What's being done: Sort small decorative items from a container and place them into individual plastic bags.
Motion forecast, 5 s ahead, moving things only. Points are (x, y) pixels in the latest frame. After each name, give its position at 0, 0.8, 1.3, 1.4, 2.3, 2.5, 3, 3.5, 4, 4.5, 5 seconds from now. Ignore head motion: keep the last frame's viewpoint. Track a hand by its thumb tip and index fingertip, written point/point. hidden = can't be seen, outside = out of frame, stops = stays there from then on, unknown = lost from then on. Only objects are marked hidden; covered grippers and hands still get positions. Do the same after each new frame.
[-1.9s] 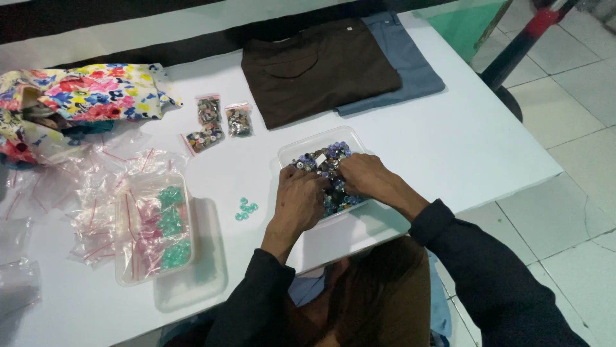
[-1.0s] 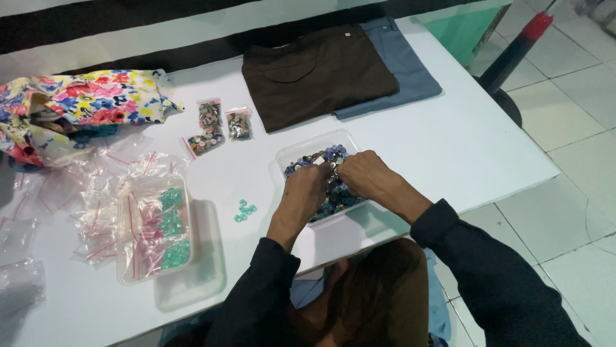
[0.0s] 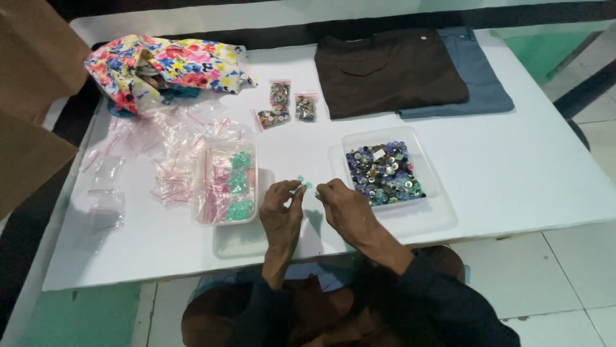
teal button: hidden hidden hidden hidden (410, 158) (418, 155) (427, 143) (309, 208) (304, 196) stops
left hand: (303, 188)/(299, 184) (295, 198)/(290, 187) (352, 185)/(352, 181) (369, 180)/(373, 176) (395, 170)/(399, 169) (398, 171)/(402, 172) (405, 162)/(410, 159) (300, 206)/(298, 202) (295, 199)/(287, 186) (292, 220)/(283, 204) (175, 255)/(172, 256)
right hand: (319, 196)/(318, 193) (308, 198)/(311, 182) (408, 179)/(405, 174) (419, 174)/(409, 171) (417, 156)/(411, 155) (424, 157)/(416, 152) (430, 146)/(430, 136) (314, 213)/(309, 207) (302, 200)/(304, 182) (301, 204)/(307, 181) (235, 271)/(215, 267)

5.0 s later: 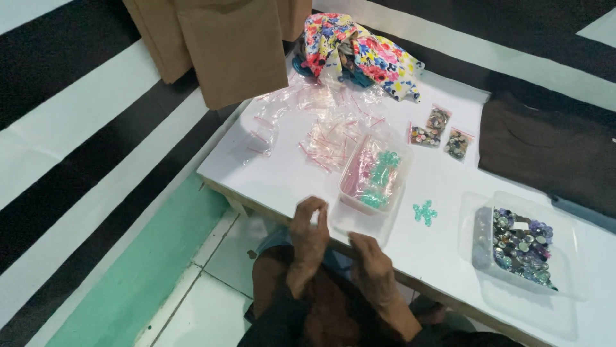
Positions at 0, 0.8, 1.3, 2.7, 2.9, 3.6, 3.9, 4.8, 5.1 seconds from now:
small clear zip bag: hidden (307, 148) (303, 158) (454, 249) (471, 246) (472, 240) (473, 243) (479, 246) (472, 239)
left hand: (324, 206)/(324, 206) (303, 157)/(306, 150) (297, 160)/(304, 152) (441, 245)/(430, 229) (483, 267)/(482, 253) (461, 245)/(465, 240) (459, 247)/(467, 245) (467, 251)/(470, 242) (464, 242)/(467, 232)
right hand: (359, 248)/(351, 235) (304, 166)/(309, 152) (308, 180)/(308, 163) (474, 262)/(472, 257) (485, 266)/(483, 257) (468, 258)/(467, 247) (482, 256)/(475, 248) (484, 247)/(493, 224) (481, 255)/(469, 243)

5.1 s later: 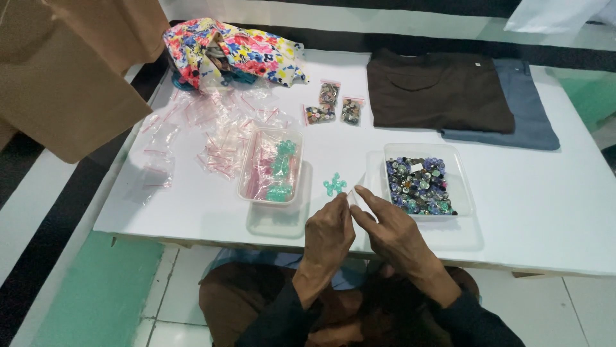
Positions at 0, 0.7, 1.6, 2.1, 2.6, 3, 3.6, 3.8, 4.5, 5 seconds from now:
small clear zip bag: (351, 200) (359, 222) (342, 215) (335, 221) (313, 212) (315, 207) (322, 197) (321, 192) (323, 189) (316, 190)
left hand: (348, 206)/(348, 196) (355, 234)/(359, 226) (334, 209)/(334, 210) (331, 219)/(330, 218) (310, 216)/(313, 207) (312, 215)/(315, 202) (318, 197)/(321, 187) (320, 193)/(322, 185) (318, 188)/(320, 184) (309, 186)/(313, 179)
right hand: (364, 212)/(349, 206) (372, 230)/(364, 229) (341, 235)/(352, 224) (348, 214)/(340, 205) (351, 195)/(342, 181) (348, 188)/(334, 177) (345, 187)/(343, 179) (342, 177)/(343, 168) (341, 174)/(333, 167) (340, 191)/(333, 182)

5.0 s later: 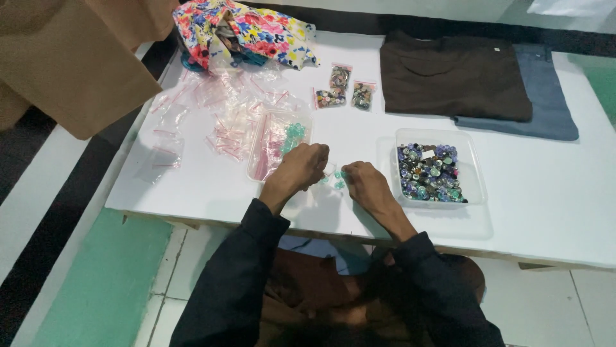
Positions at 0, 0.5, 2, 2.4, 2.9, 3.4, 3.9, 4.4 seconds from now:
small clear zip bag: (326, 176) (327, 177) (326, 175) (324, 175) (325, 176) (327, 175) (337, 175) (334, 193)
few teal buttons: (344, 173) (348, 157) hidden hidden hidden hidden hidden hidden
teal button: hidden (338, 186) (331, 160) hidden hidden hidden hidden hidden
left hand: (319, 172)/(323, 165) (320, 176)/(325, 166) (319, 175)/(323, 170) (319, 176)/(321, 170) (319, 176)/(321, 172) (322, 173)/(322, 168) (342, 174)/(333, 146) (336, 177)/(334, 173)
right hand: (350, 179)/(342, 169) (344, 162)/(345, 148) (331, 164)/(331, 152) (346, 169)/(346, 161) (349, 172)/(346, 164) (333, 177)/(346, 159) (341, 177)/(335, 168) (345, 176)/(338, 177)

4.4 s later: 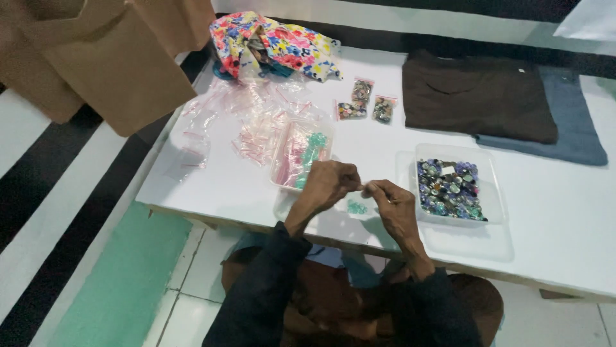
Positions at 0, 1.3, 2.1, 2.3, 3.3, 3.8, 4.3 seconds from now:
small clear zip bag: (358, 201) (313, 159) (313, 166) (313, 167) (308, 159) stops
left hand: (360, 186)/(359, 183) (307, 147)/(305, 135) (305, 158)/(310, 146) (301, 171)/(310, 139) (432, 184)/(440, 188) (435, 197)/(434, 199) (438, 197)/(434, 200)
right hand: (370, 186)/(363, 187) (320, 152)/(324, 129) (318, 159)/(321, 150) (318, 160)/(320, 138) (464, 188)/(459, 187) (479, 192)/(468, 185) (464, 182)/(459, 179)

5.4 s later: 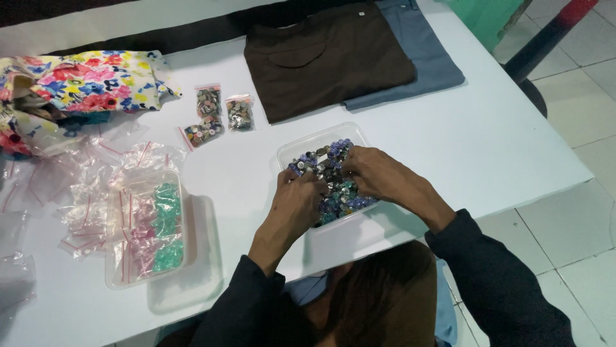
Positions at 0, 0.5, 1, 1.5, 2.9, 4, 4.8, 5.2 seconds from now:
few teal buttons: hidden hidden hidden (336, 177) (245, 225) (247, 227) stops
left hand: (315, 194)/(326, 195) (323, 196)/(329, 201) (327, 191)/(329, 179) (339, 181)/(337, 169) (241, 231)/(242, 217) (242, 236)/(241, 218) (251, 224)/(246, 215) (328, 190)/(337, 175)
right hand: (353, 176)/(345, 179) (343, 179)/(336, 173) (346, 178)/(337, 165) (343, 181)/(334, 166) (248, 233)/(244, 211) (250, 230)/(245, 211) (299, 244)/(287, 231) (358, 184)/(356, 181)

